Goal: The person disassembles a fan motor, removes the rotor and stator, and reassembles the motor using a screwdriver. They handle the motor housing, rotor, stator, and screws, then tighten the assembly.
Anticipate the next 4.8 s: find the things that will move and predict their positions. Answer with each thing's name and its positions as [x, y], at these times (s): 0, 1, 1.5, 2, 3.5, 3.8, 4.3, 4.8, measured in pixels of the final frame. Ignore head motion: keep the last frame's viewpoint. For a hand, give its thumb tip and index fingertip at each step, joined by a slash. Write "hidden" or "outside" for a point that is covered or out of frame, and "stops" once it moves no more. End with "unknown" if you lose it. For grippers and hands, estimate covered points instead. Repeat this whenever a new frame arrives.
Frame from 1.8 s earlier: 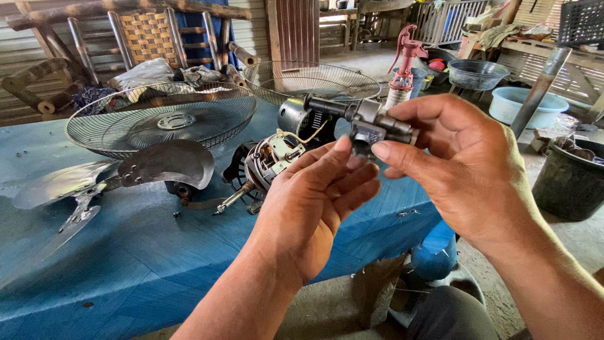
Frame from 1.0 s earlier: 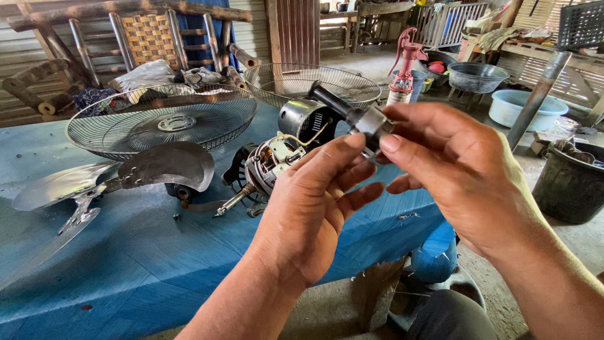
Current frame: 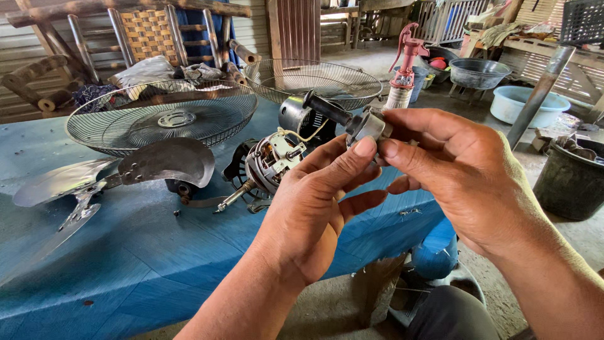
grey metal oscillation gearbox with black knob: [366, 127] [363, 139] [363, 139] [359, 142] [365, 130] [344, 139] [343, 143] [336, 137]
left hand: [360, 144]/[371, 137] [361, 158]/[367, 141] [363, 160]/[361, 139] [354, 154]/[366, 146] [268, 109]/[271, 107] [323, 149]/[330, 143] [288, 149]/[293, 137] [289, 173]/[251, 122]
right hand: [395, 146]/[383, 118] [382, 166]/[374, 134] [379, 164]/[374, 128] [375, 171]/[365, 147] [373, 153]/[373, 134] [343, 163]/[357, 145] [348, 166]/[359, 147] [341, 153]/[349, 134]

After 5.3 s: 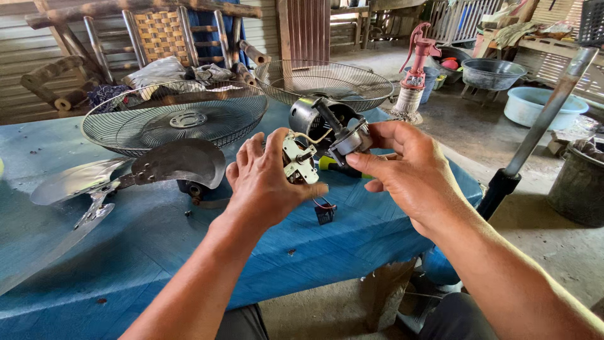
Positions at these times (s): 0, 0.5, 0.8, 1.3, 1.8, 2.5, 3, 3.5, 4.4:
grey metal oscillation gearbox with black knob: [348, 141] [342, 140] [329, 142] [314, 149] [308, 163] [293, 165] [291, 163] [336, 146] [312, 152]
fan motor with shaft and wired capacitor: [294, 162] [287, 167] [280, 171] [278, 173] [270, 173] [262, 174] [261, 173] [273, 170] [272, 171]
left hand: [326, 195]/[283, 125] [310, 179]/[279, 134] [301, 203]/[273, 135] [286, 201]/[269, 136] [284, 198]/[270, 134] [285, 198]/[272, 148] [284, 201]/[267, 138] stops
right hand: [353, 157]/[363, 135] [345, 159]/[353, 136] [333, 161]/[347, 130] [317, 170]/[331, 135] [311, 182]/[324, 145] [295, 185]/[311, 151] [291, 182]/[314, 150] [335, 141]/[345, 131] [320, 151]/[328, 159]

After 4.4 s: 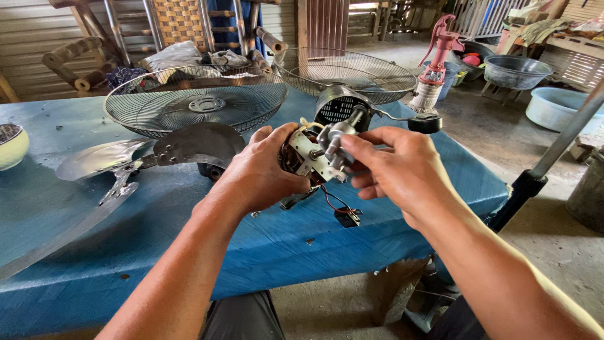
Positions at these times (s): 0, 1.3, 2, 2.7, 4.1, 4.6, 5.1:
grey metal oscillation gearbox with black knob: [338, 143] [353, 144] [358, 139] [366, 134] [365, 144] [359, 150] [365, 143]
right hand: [347, 141]/[353, 150] [372, 145]/[363, 153] [376, 149]/[371, 141] [387, 138]/[375, 141] [384, 152]/[377, 139] [378, 157]/[369, 141] [386, 147]/[373, 143]

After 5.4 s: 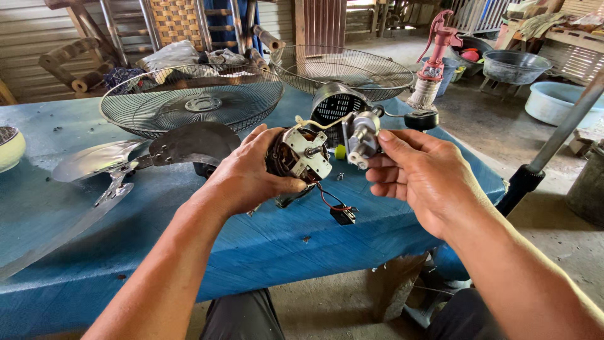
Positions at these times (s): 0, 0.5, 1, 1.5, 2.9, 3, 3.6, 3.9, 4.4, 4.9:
grey metal oscillation gearbox with black knob: [362, 135] [340, 138] [365, 119] [399, 110] [316, 146] stops
fan motor with shaft and wired capacitor: [298, 158] [297, 158] [298, 156] [298, 155] [289, 162] [288, 162] [288, 168] stops
left hand: [300, 193]/[279, 129] [301, 194]/[282, 130] [305, 190]/[282, 129] [305, 189]/[284, 130] [304, 188]/[281, 131] [305, 189]/[283, 129] [285, 165]/[290, 143] [296, 144]/[287, 138] stops
right hand: [386, 132]/[372, 140] [363, 139]/[355, 143] [390, 127]/[372, 131] [420, 106]/[393, 121] [335, 142]/[333, 142] [331, 141]/[330, 141] [324, 140]/[326, 143] [326, 142]/[325, 147] [322, 188]/[333, 167] [317, 177]/[331, 160]

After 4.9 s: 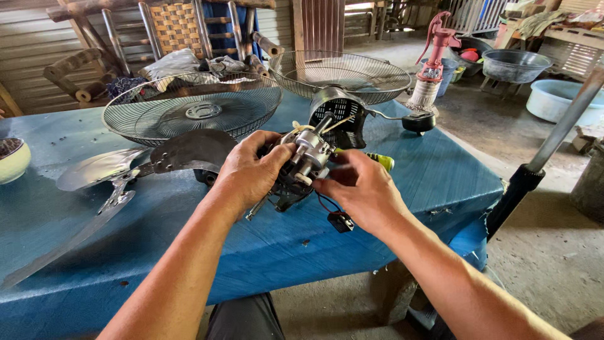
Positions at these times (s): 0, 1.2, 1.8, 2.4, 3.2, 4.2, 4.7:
grey metal oscillation gearbox with black knob: [311, 151] [311, 153] [316, 151] [313, 152] [309, 152] [312, 151] [339, 143]
left hand: [290, 147]/[284, 142] [290, 151]/[276, 140] [298, 143]/[289, 154] [291, 146]/[270, 141] [288, 147]/[267, 140] [279, 130]/[274, 141] [276, 135]/[275, 142]
right hand: [314, 183]/[328, 165] [308, 180]/[326, 146] [299, 182]/[311, 173] [299, 182]/[310, 174] [320, 179]/[341, 143] [316, 167]/[327, 143] [348, 167]/[359, 142]

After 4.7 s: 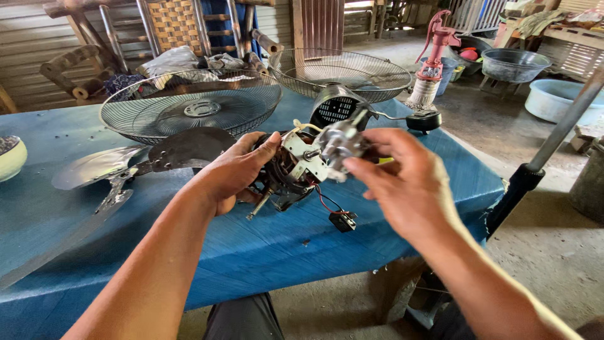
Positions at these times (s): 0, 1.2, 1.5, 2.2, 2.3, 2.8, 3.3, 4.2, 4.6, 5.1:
grey metal oscillation gearbox with black knob: [342, 143] [421, 142] [425, 133] [419, 132] [417, 131] [410, 130] [405, 129] [403, 129] [400, 130] [393, 131]
left hand: [277, 135]/[276, 142] [295, 148]/[272, 140] stops
right hand: [351, 167]/[361, 141] [438, 149]/[423, 153] [449, 138]/[427, 150] [441, 141]/[427, 149] [438, 138]/[423, 148] [433, 139]/[417, 142] [427, 137]/[414, 143] [426, 139]/[412, 143] [420, 138]/[408, 141] [413, 140]/[403, 144]

